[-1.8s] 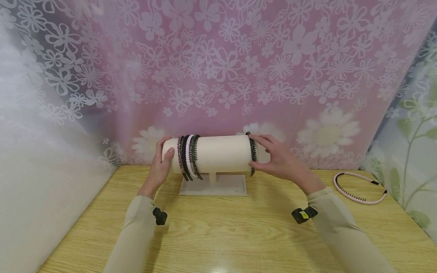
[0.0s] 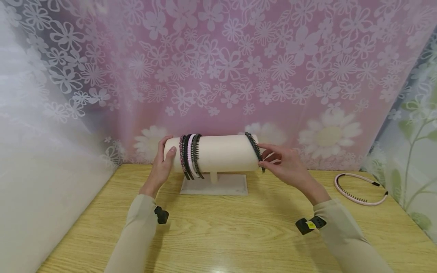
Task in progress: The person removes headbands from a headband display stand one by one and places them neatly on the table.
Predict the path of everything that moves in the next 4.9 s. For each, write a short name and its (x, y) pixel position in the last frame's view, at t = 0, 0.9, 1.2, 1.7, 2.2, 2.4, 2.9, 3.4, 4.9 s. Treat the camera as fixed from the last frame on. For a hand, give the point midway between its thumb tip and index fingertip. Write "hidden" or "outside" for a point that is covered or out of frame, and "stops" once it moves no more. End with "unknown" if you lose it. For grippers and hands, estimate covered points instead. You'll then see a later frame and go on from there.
black toothed headband: (256, 149) (260, 147) (264, 148) (272, 154) (276, 160) (279, 163) (284, 171) (290, 176) (305, 183)
right hand: (262, 155) (267, 153) (272, 154) (278, 161) (284, 169) (286, 172) (291, 179) (298, 184) (309, 195)

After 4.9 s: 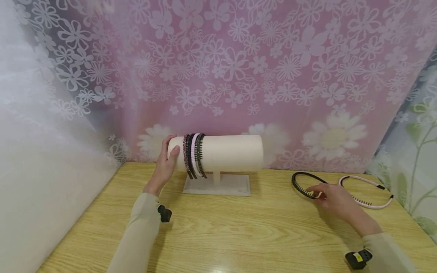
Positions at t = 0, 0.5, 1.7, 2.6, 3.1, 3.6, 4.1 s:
right hand: (313, 197) (316, 199) (309, 179) (298, 160) (288, 154) (277, 149) (267, 146)

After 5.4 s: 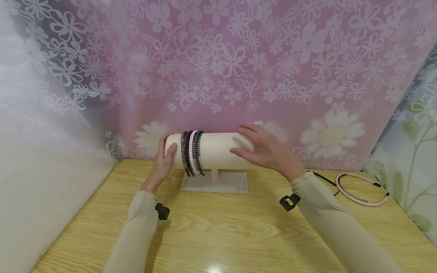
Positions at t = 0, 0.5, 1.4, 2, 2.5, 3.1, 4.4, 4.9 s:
black toothed headband: (198, 152) (198, 152) (198, 152) (198, 152) (199, 152) (201, 152) (210, 150) (215, 151)
right hand: (238, 141) (228, 139) (207, 137) (201, 141) (201, 143) (203, 145) (213, 147) (217, 148)

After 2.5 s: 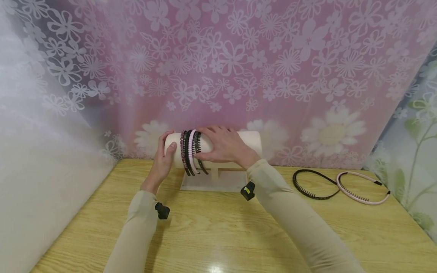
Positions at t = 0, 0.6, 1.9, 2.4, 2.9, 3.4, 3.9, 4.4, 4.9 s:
black toothed headband: (199, 152) (200, 151) (210, 150) (215, 150) (218, 149) (224, 149) (229, 149) (234, 149) (238, 149)
right hand: (201, 143) (203, 145) (213, 146) (217, 147) (221, 147) (226, 147) (230, 146) (235, 146) (239, 147)

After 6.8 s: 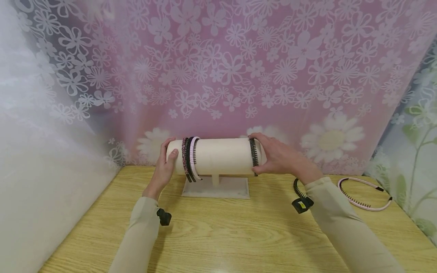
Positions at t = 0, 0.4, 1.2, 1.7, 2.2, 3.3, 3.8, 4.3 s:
black toothed headband: (255, 155) (256, 153) (257, 151) (257, 150) (265, 148) (275, 166) (273, 175) (273, 180)
right hand: (255, 153) (258, 153) (265, 161) (266, 161) (273, 160) (283, 177) (282, 186) (280, 190)

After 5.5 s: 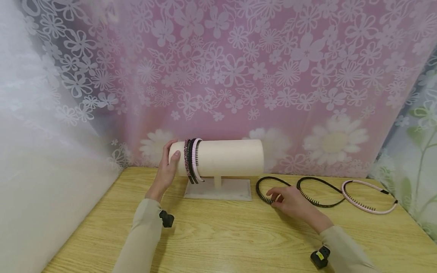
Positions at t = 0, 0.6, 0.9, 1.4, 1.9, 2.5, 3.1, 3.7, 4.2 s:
right hand: (273, 200) (273, 197) (279, 188) (284, 166) (274, 156) (255, 150) (236, 148) (223, 149) (214, 150)

